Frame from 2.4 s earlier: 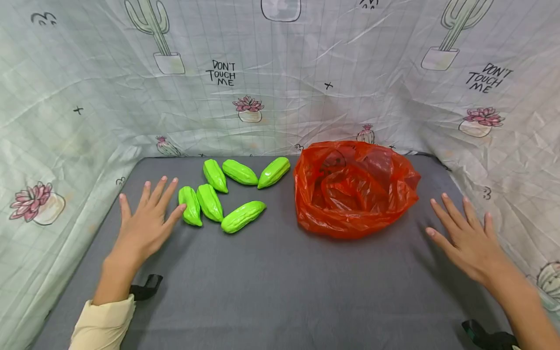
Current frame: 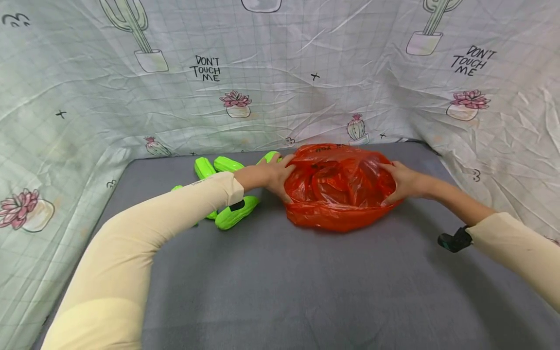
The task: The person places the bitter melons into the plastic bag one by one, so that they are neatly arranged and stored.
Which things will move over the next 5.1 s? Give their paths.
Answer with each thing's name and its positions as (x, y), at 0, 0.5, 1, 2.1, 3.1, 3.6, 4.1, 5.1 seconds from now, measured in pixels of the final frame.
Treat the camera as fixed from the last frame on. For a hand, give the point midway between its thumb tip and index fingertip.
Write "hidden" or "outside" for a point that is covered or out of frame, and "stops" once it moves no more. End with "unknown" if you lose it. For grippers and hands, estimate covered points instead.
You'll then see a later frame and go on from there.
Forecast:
left hand: (294, 184) (303, 187) (309, 190) (319, 192) (291, 183) (298, 186) (302, 185) (211, 190)
right hand: (378, 184) (371, 196) (364, 197) (372, 190) (377, 193) (382, 189) (383, 185) (397, 181)

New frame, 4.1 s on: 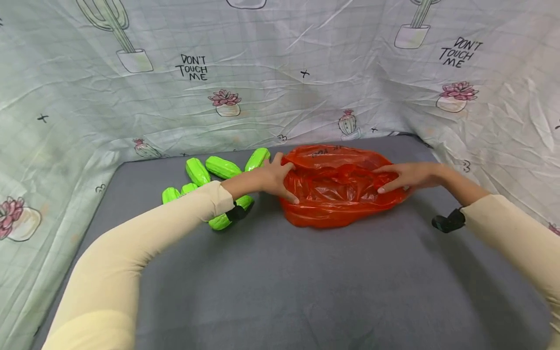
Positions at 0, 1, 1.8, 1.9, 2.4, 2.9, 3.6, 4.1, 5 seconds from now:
green bitter melon: (229, 215) (229, 215) (229, 215) (229, 215) (236, 210) (236, 212) (237, 213) (242, 210) (249, 195)
left hand: (295, 183) (202, 191) (222, 210) (227, 209) (242, 206) (241, 209) (241, 211) (246, 208) (254, 194)
right hand: (375, 180) (389, 176) (387, 173) (387, 173) (388, 174) (387, 175) (383, 184) (385, 186) (380, 181)

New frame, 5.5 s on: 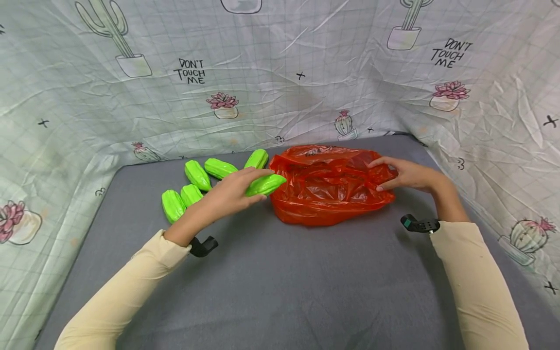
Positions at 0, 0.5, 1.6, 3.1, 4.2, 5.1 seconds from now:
green bitter melon: (263, 186) (281, 181) (307, 180) (331, 156) (320, 169) (320, 168)
left hand: (268, 187) (285, 181) (310, 183) (332, 154) (329, 170) (331, 167)

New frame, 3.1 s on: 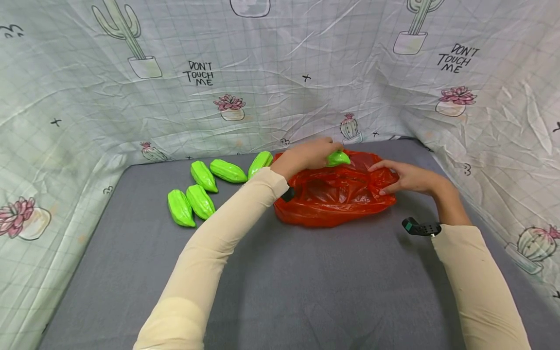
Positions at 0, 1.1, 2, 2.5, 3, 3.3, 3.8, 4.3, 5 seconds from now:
green bitter melon: (336, 158) (325, 171) (324, 170) (322, 168) stops
left hand: (337, 156) (334, 172) (335, 170) (332, 158) (331, 159) (325, 165) (277, 178) (221, 185) (186, 197)

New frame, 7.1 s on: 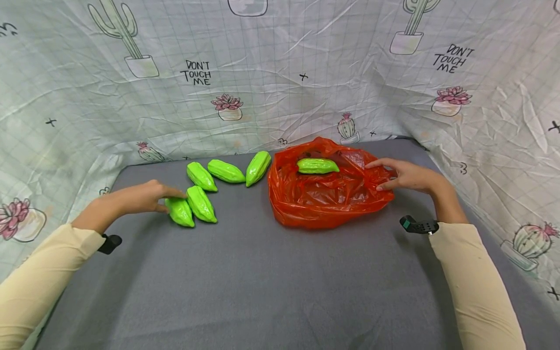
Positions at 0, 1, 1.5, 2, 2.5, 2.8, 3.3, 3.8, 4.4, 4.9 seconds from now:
green bitter melon: (178, 210) (175, 215) (178, 220) (185, 223) (192, 225) (197, 225) (208, 222) (227, 217) (242, 210) (257, 201)
left hand: (175, 207) (172, 218) (175, 224) (182, 227) (190, 227) (194, 227) (207, 224) (224, 220) (241, 213) (256, 204)
right hand: (371, 178) (371, 178) (370, 178) (371, 184) (374, 186) (372, 189) (369, 193) (371, 194) (366, 189) (363, 188)

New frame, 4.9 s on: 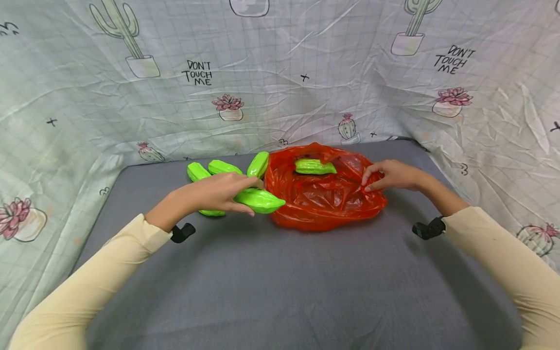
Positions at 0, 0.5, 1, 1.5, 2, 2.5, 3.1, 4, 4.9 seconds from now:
green bitter melon: (259, 200) (268, 190) (275, 181) (282, 178) (293, 174) (301, 174) (305, 173) (307, 172) (313, 177)
left hand: (257, 204) (266, 194) (279, 185) (286, 181) (295, 177) (305, 176) (309, 174) (311, 173) (319, 178)

